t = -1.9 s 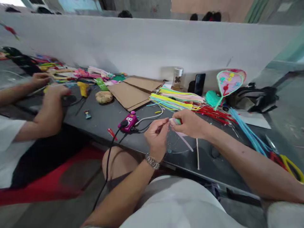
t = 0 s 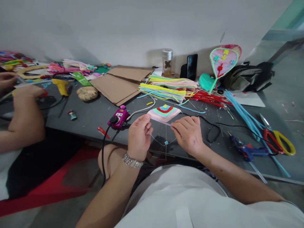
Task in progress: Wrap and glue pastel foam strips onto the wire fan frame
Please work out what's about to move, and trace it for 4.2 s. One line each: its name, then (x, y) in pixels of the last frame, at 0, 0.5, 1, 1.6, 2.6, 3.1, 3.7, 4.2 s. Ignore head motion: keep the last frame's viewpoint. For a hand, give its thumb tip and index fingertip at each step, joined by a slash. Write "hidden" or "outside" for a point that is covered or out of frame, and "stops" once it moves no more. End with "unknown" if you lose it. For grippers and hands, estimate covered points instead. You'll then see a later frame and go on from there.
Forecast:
wire fan frame with rainbow strips: (165, 117) (166, 116) (166, 116) (168, 116) (173, 116) (171, 117) (174, 119) (174, 117)
pale pink fuzzy strip: (161, 122) (165, 122) (166, 121) (168, 120) (170, 122) (171, 124) (174, 126) (171, 125)
left hand: (153, 115)/(149, 118) (154, 115)/(150, 117) (154, 113)/(150, 116) (157, 113)/(153, 115) (176, 121)/(174, 124) (172, 121)/(172, 125) (177, 126)/(172, 129) (177, 125)/(173, 129)
right hand: (173, 127)/(172, 129) (177, 124)/(174, 126) (178, 119)/(178, 120) (177, 116)/(178, 112) (180, 122)/(183, 115) (183, 126)/(182, 128) (187, 129)/(185, 130) (180, 128)/(178, 131)

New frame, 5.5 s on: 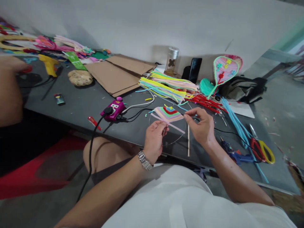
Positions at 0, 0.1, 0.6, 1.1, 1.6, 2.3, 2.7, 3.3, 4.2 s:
wire fan frame with rainbow strips: (169, 116) (169, 116) (168, 115) (160, 115) (156, 115) (166, 117) (168, 118) (170, 118) (184, 129)
pale pink fuzzy strip: (168, 124) (168, 124) (161, 120) (155, 120) (152, 119) (165, 123) (166, 125) (168, 124) hidden
left hand: (169, 122)/(165, 125) (169, 123)/(166, 125) (168, 124)/(165, 126) (164, 124)/(161, 130) (161, 123)/(160, 129) (167, 125)/(163, 126) (170, 126)/(165, 128) (170, 125)/(167, 129) (177, 136)/(175, 138)
right hand: (186, 115)/(186, 117) (186, 116)/(186, 117) (170, 125)/(169, 128) (164, 124)/(168, 129) (161, 123)/(166, 126) (184, 123)/(185, 125) (183, 121)/(184, 120) (180, 124)/(181, 121) (177, 117)/(179, 119)

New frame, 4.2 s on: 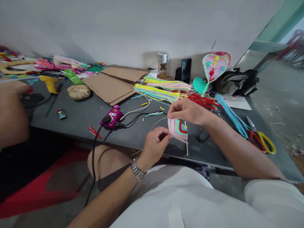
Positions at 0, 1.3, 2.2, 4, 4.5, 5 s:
wire fan frame with rainbow strips: (177, 128) (167, 122) (160, 129) (156, 136) (156, 138) (154, 138)
left hand: (171, 136)/(170, 138) (161, 127)/(163, 126) (152, 135)/(158, 133) unknown
right hand: (168, 118)/(170, 119) (172, 124)/(172, 126) (163, 141)/(160, 139) (169, 144)/(171, 145) (166, 145)/(170, 148) (163, 150)/(168, 152)

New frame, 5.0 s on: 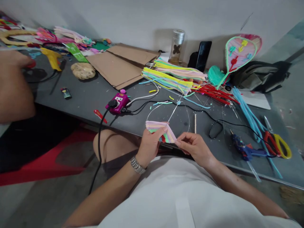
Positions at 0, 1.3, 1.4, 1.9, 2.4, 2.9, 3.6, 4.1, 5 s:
wire fan frame with rainbow strips: (164, 129) (160, 125) (160, 125) (161, 126) (157, 124) (160, 125) (160, 129) (160, 129) (161, 131)
left hand: (169, 127)/(168, 124) (164, 124)/(163, 122) (164, 124)/(163, 122) (166, 125)/(165, 123) (162, 122)/(161, 119) (164, 123)/(162, 120) (163, 127)/(161, 129) (151, 123)/(152, 118) (150, 122)/(151, 120)
right hand: (175, 142)/(177, 145) (178, 141)/(173, 144) (177, 140)/(173, 143) (175, 139)/(174, 143) (174, 134)/(179, 139) (172, 136)/(174, 140) (170, 122)/(170, 125) (172, 123)/(170, 126) (152, 117)/(155, 118)

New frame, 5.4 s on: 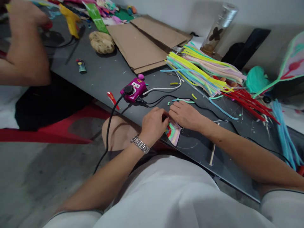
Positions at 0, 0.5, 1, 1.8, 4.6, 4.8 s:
blue hot glue gun: (266, 176) (266, 176) (266, 176) (266, 176) hidden (248, 141)
right hand: (170, 115)/(172, 116) (168, 114)/(169, 113) (202, 121)/(198, 123) (179, 134)/(175, 130) unknown

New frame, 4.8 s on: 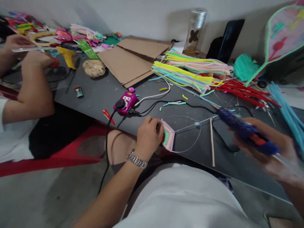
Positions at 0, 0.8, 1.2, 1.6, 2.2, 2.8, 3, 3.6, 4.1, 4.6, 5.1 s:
blue hot glue gun: (246, 132) (180, 130) (180, 132) (179, 134) (179, 134) (180, 135) (180, 135) (181, 134) (185, 133) (207, 133) (181, 134)
right hand: (227, 136)/(228, 127) (183, 130)/(184, 130) (182, 131)/(184, 131) (184, 133)/(185, 132) (185, 133)/(186, 133) (186, 134)/(185, 133) (187, 134)/(185, 133) (187, 133)/(186, 132) (188, 131)/(187, 130) (207, 134)/(202, 128) (185, 132)/(185, 131)

